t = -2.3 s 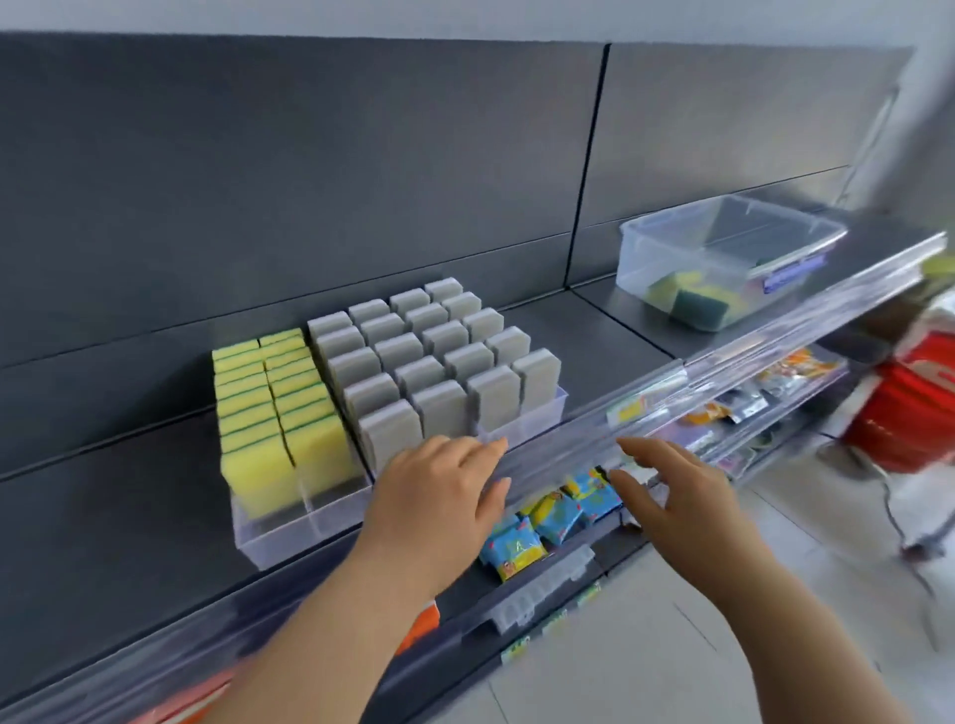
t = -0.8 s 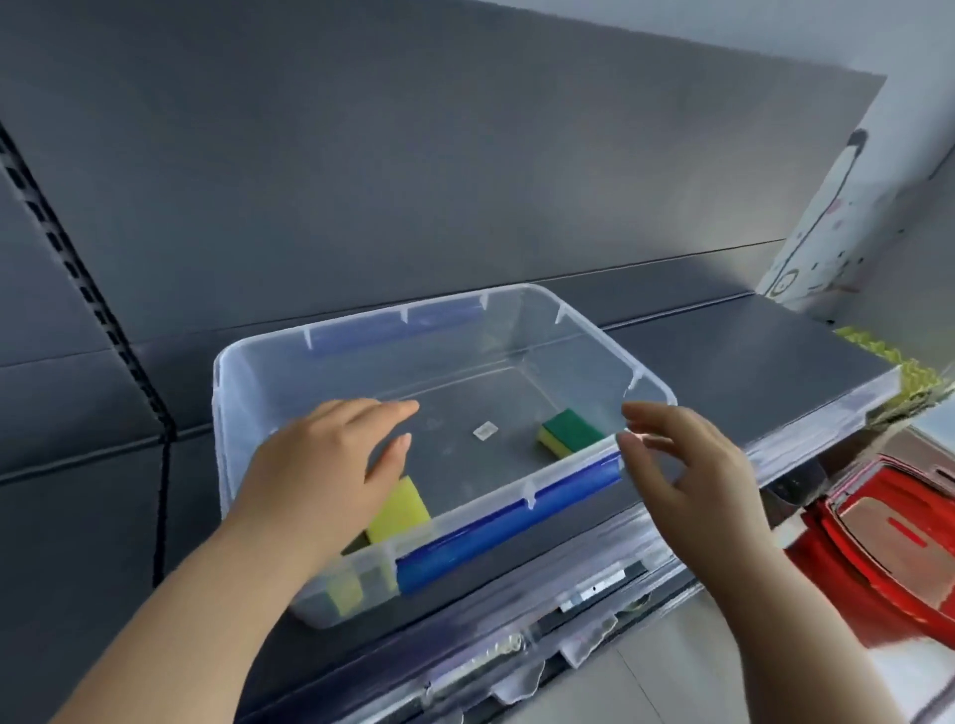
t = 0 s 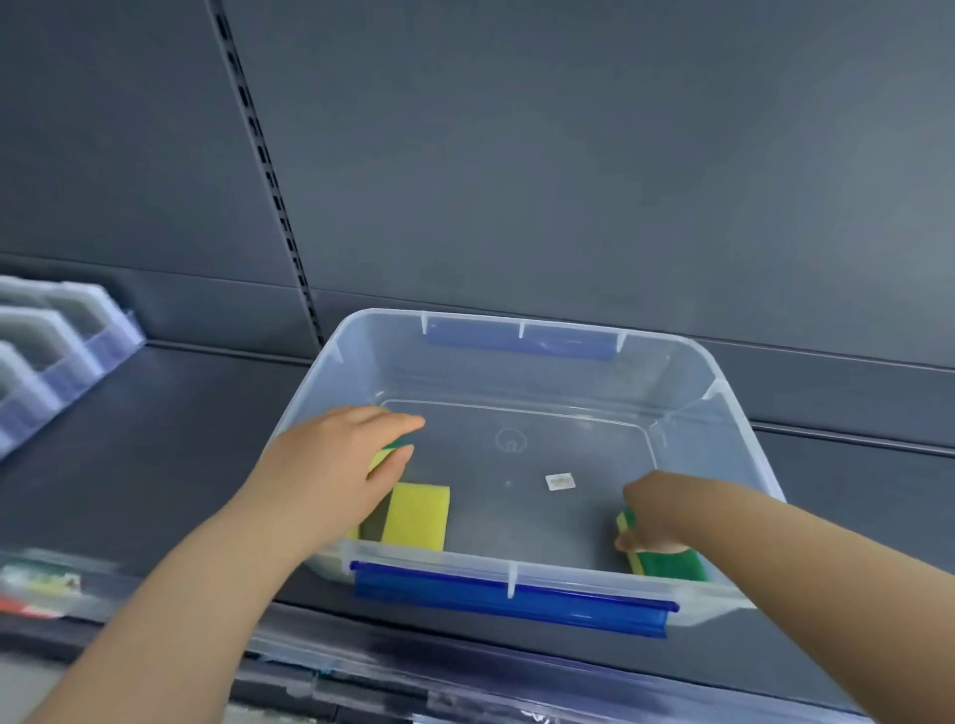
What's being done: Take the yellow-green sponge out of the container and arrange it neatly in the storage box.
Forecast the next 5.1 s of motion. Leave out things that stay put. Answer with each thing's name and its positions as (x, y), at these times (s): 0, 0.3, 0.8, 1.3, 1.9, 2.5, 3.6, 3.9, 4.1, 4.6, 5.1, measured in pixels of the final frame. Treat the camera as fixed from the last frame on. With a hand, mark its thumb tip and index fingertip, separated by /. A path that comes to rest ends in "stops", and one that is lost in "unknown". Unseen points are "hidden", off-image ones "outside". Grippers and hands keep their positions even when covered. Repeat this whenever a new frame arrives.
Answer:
yellow-green sponge: (661, 555) (620, 504) (581, 489) (575, 505) (603, 464) (572, 434) outside outside outside outside outside
yellow-green sponge: (416, 517) (416, 517) (421, 517) (434, 503) (523, 414) (421, 423) outside outside outside outside outside
left hand: (410, 434)/(430, 403) (442, 432)/(463, 414) (416, 539)/(445, 489) (439, 513)/(471, 455) (530, 408)/(550, 338) (415, 456)/(405, 387) outside outside outside outside outside
right hand: (617, 537)/(637, 510) (600, 485)/(585, 434) (591, 485)/(568, 468) (563, 497)/(563, 432) (609, 457)/(607, 409) (570, 452)/(589, 400) outside outside outside outside outside

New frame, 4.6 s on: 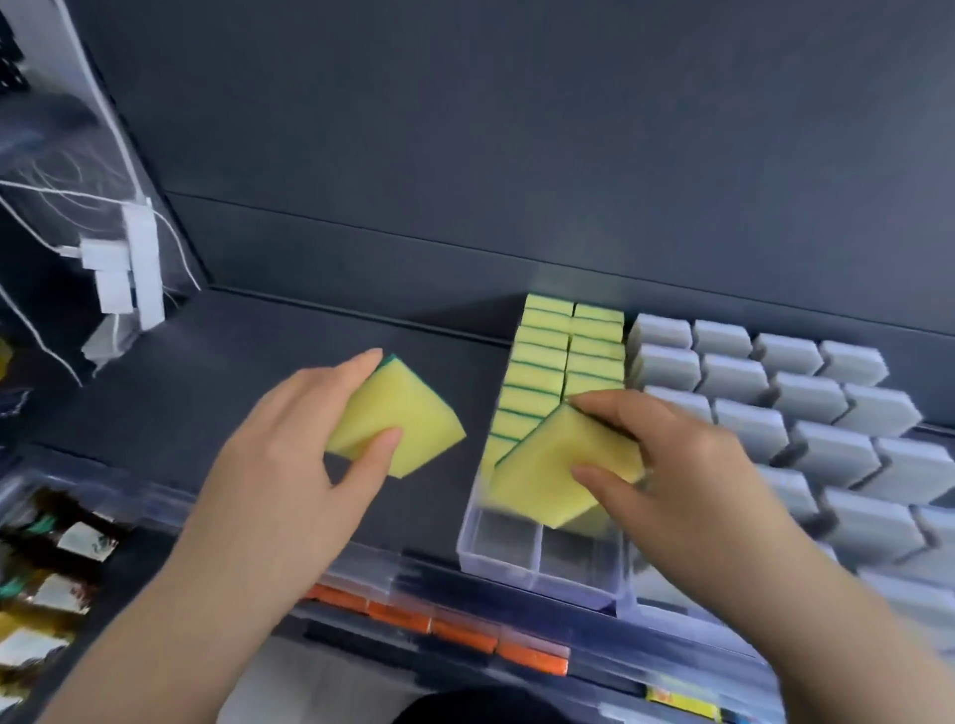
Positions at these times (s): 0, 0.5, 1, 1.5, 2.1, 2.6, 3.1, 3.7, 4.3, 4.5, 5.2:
yellow-green sponge: (564, 466) (516, 492) (506, 505) (531, 503) (517, 487) stops
yellow-green sponge: (395, 418) (383, 427) (387, 426) (463, 502) (517, 541) (509, 542) (503, 538) (496, 533) stops
left hand: (396, 433)/(383, 353) (362, 459)/(379, 380) (374, 440)/(379, 371) (460, 517)/(479, 461) (491, 550)/(505, 516) (492, 516)/(502, 513) (560, 539)/(568, 533) outside outside outside outside
right hand: (570, 465)/(557, 394) (513, 483)/(504, 422) (509, 527)/(507, 494) (517, 520)/(504, 441) (519, 537)/(510, 444) (512, 554)/(509, 513) (625, 568)/(622, 532) outside outside outside outside

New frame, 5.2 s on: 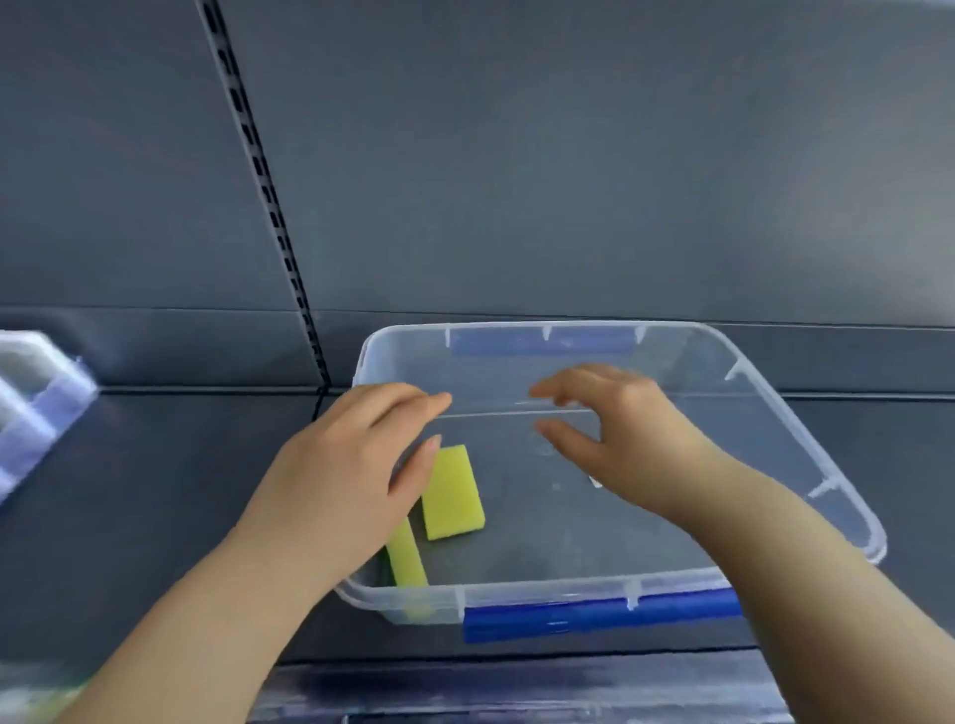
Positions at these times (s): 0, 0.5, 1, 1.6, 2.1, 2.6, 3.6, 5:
yellow-green sponge: (452, 491) (450, 498) (527, 490) (582, 514) (584, 515) (584, 490) (351, 545) outside
yellow-green sponge: (406, 561) (406, 561) (404, 572) (417, 547) (404, 556) (479, 478) (176, 552) outside
left hand: (429, 435)/(441, 400) (384, 455)/(401, 425) (415, 541)/(453, 507) (457, 522)/(449, 486) (448, 544)/(440, 511) (496, 457)/(501, 458) (82, 646)/(76, 569) outside
right hand: (537, 424)/(525, 392) (447, 524)/(442, 455) (528, 484)/(532, 441) (585, 511)/(589, 466) (587, 507)/(592, 464) (588, 484)/(595, 445) (388, 556)/(403, 511) outside

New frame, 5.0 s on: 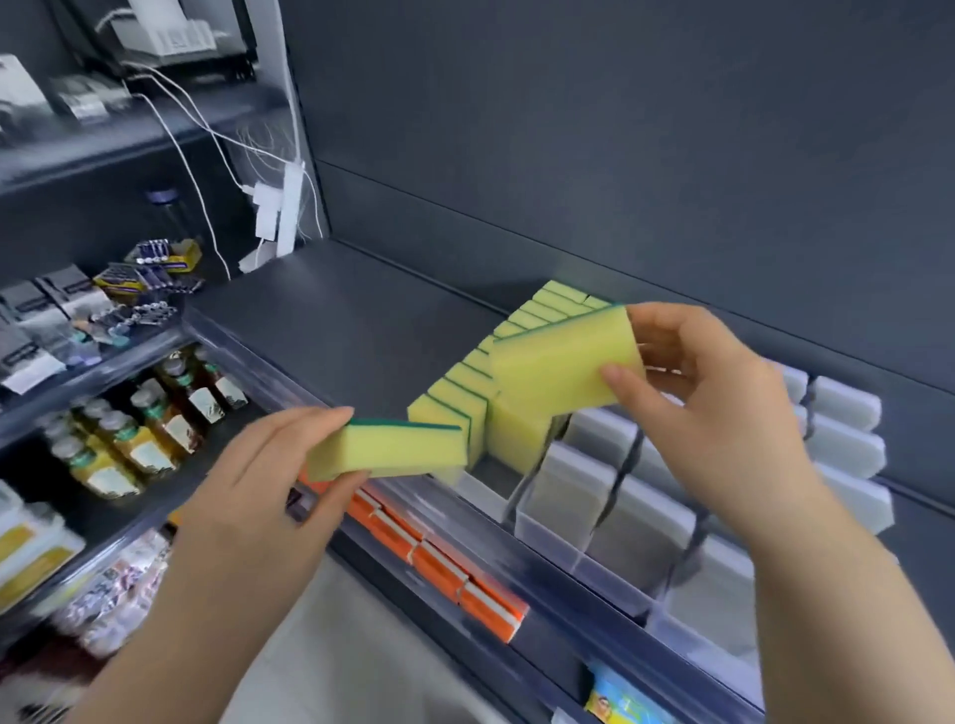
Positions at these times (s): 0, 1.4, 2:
yellow-green sponge: (567, 363) (491, 429) (514, 405)
yellow-green sponge: (388, 449) (381, 342) (429, 384)
left hand: (359, 469)/(340, 411) (350, 356)/(365, 303) (416, 384)/(436, 339)
right hand: (602, 372)/(613, 317) (519, 419)/(518, 387) (530, 415)/(518, 389)

